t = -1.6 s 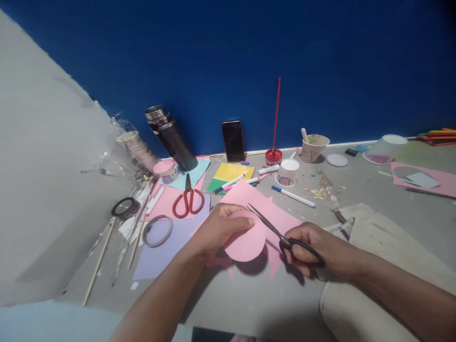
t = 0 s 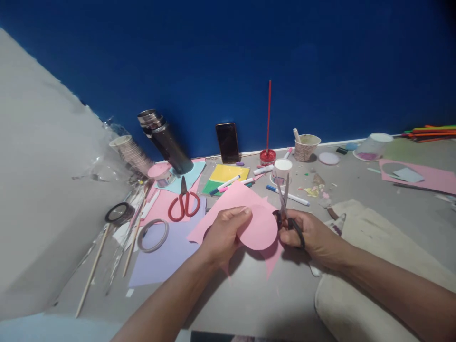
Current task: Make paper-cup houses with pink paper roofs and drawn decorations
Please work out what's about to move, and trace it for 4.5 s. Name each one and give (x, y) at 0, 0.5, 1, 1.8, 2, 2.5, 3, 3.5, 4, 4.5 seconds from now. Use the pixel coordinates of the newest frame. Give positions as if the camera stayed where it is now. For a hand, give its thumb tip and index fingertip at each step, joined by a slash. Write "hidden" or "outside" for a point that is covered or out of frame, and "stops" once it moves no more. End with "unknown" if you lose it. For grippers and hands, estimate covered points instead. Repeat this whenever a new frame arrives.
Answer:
black-handled scissors: (284, 215) (290, 206) (290, 201) (277, 218) (273, 225) (278, 258) (285, 270) (274, 269) (275, 227) (279, 219)
pink paper circle: (259, 228) (267, 229) (263, 222) (220, 199) (186, 253) (233, 300) (231, 320) (231, 333) (191, 336) (224, 321)
pink paper sheet with round cutouts: (239, 202) (239, 202) (239, 202) (239, 202) (239, 202) (239, 202) (239, 202) (239, 202) (248, 223) (259, 228)
left hand: (256, 208)/(257, 222) (267, 221)/(267, 232) (256, 212)/(250, 225) (216, 198)/(215, 195) (182, 241)/(188, 236) (224, 286)/(223, 302) (222, 299)/(228, 316) (221, 312)/(227, 324) (174, 322)/(179, 336) (227, 304)/(211, 312)
right hand: (275, 241)/(274, 229) (278, 227)/(285, 227) (281, 207)/(284, 220) (277, 230)/(276, 225) (279, 238)/(277, 235) (286, 270)/(298, 275) (284, 282)/(309, 294) (275, 274)/(290, 286) (282, 236)/(288, 238) (284, 226)/(287, 230)

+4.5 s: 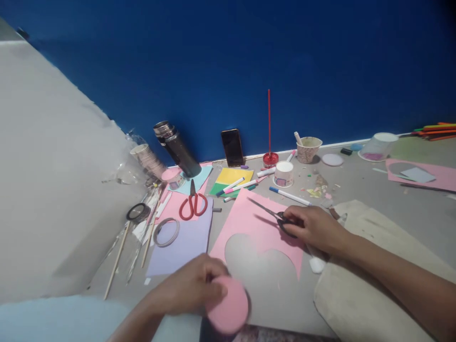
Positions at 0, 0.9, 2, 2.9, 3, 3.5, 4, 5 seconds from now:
black-handled scissors: (279, 217) (283, 207) hidden (269, 216) stops
pink paper circle: (227, 304) (233, 239) (271, 225) (270, 213) (272, 215) (274, 218) (274, 223) (277, 224)
pink paper sheet with round cutouts: (259, 224) (259, 235) (263, 240) stops
left hand: (230, 290)/(216, 296) (233, 238)/(221, 243) (267, 217)/(260, 227) (262, 221)/(267, 221) (268, 222)/(268, 222) (269, 222)/(264, 226) (276, 227)/(269, 230) (277, 226)/(270, 234)
right hand: (285, 224)/(288, 228) (286, 214)/(286, 213) (271, 220)/(279, 220) (276, 226)/(276, 221) (278, 218)/(282, 229) (280, 222)/(284, 224) (277, 227)/(276, 209) (275, 232)/(270, 215)

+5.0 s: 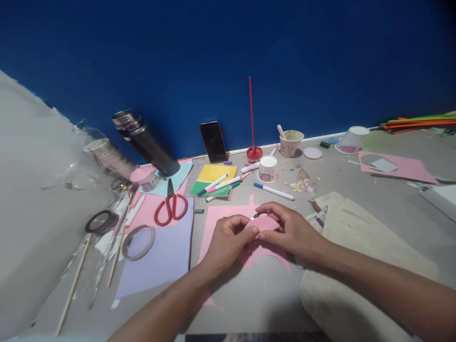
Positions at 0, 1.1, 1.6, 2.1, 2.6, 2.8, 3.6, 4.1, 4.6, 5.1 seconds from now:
black-handled scissors: (255, 217) (255, 217) (255, 217) (255, 217) (255, 217) (255, 217) (255, 217) (265, 228) (248, 227) (232, 230)
pink paper circle: (262, 224) (262, 229) (260, 230) (256, 233) (257, 228) (256, 234) (260, 276) (246, 227) (207, 192) (211, 198)
left hand: (262, 227)/(255, 235) (265, 237)/(258, 242) (259, 244)/(257, 248) (260, 246)/(261, 246) (246, 218)/(257, 241) (255, 238)/(251, 238) (256, 272)/(251, 270) (247, 229)/(242, 231) (206, 199)/(203, 202) (209, 204)/(206, 206)
right hand: (260, 234)/(255, 214) (267, 237)/(263, 232) (272, 240)/(264, 231) (267, 244)/(260, 234) (267, 235)/(263, 225) (272, 228)/(260, 210) (300, 192)/(303, 196) (265, 229)/(267, 227) (269, 223)/(271, 225) (261, 231)/(264, 231)

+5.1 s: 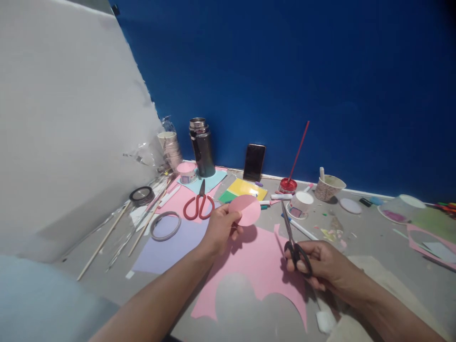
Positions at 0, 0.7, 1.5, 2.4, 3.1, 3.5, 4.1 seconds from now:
black-handled scissors: (294, 247) (280, 259) (280, 258) (282, 259) stops
pink paper circle: (245, 210) (254, 220) (255, 221) (255, 222) (256, 224) (258, 224) (259, 227)
left hand: (243, 215)/(238, 216) (250, 230)/(248, 226) (254, 230)/(254, 224) (258, 226)/(259, 227) (254, 227)/(255, 233) (253, 228)/(252, 236) (251, 233)/(255, 243)
right hand: (289, 263)/(287, 264) (278, 273)/(299, 280) (275, 273)/(302, 280) (278, 277)/(300, 281) (281, 280)/(299, 281) (282, 279)/(300, 279) (285, 276)/(298, 278)

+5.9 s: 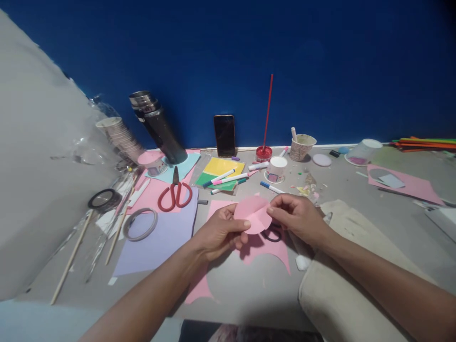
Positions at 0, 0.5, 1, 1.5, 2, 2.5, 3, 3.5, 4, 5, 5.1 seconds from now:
pink paper circle: (254, 215) (252, 223) (253, 225) (247, 227) (252, 230) (249, 226) (252, 231) (252, 240) (246, 227) (250, 276) (248, 276)
left hand: (256, 225)/(251, 216) (265, 224)/(259, 230) (259, 223)/(255, 214) (252, 221)/(245, 220) (260, 222)/(252, 223) (257, 217)/(246, 220) (260, 223)/(252, 225) (262, 230)/(246, 233) (257, 220)/(250, 220) (265, 272)/(251, 266) (263, 273)/(249, 265)
right hand: (266, 210)/(272, 217) (259, 223)/(267, 230) (263, 227)/(270, 231) (256, 232)/(270, 234) (259, 224)/(269, 232) (267, 221)/(262, 225) (266, 219)/(263, 227) (260, 223)/(260, 222) (302, 175)/(300, 180) (322, 194)/(317, 193) unknown

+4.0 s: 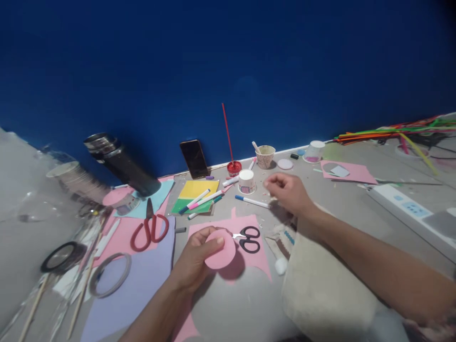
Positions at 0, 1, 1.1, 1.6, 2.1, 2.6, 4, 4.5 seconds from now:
pink paper circle: (220, 249) (226, 300) (225, 301) (225, 298) (227, 297) (223, 285) (221, 249) (227, 250)
white glue stick: (231, 181) (231, 181) (231, 181) (231, 181) (231, 181) (228, 184) (231, 231) (231, 233)
left hand: (228, 240)/(225, 240) (239, 292)/(229, 289) (237, 294)/(228, 288) (237, 294)/(227, 286) (238, 293)/(230, 283) (233, 284)/(225, 275) (223, 237)/(218, 242) (228, 242)/(226, 243)
right hand: (265, 185)/(265, 190) (289, 196)/(286, 196) unknown

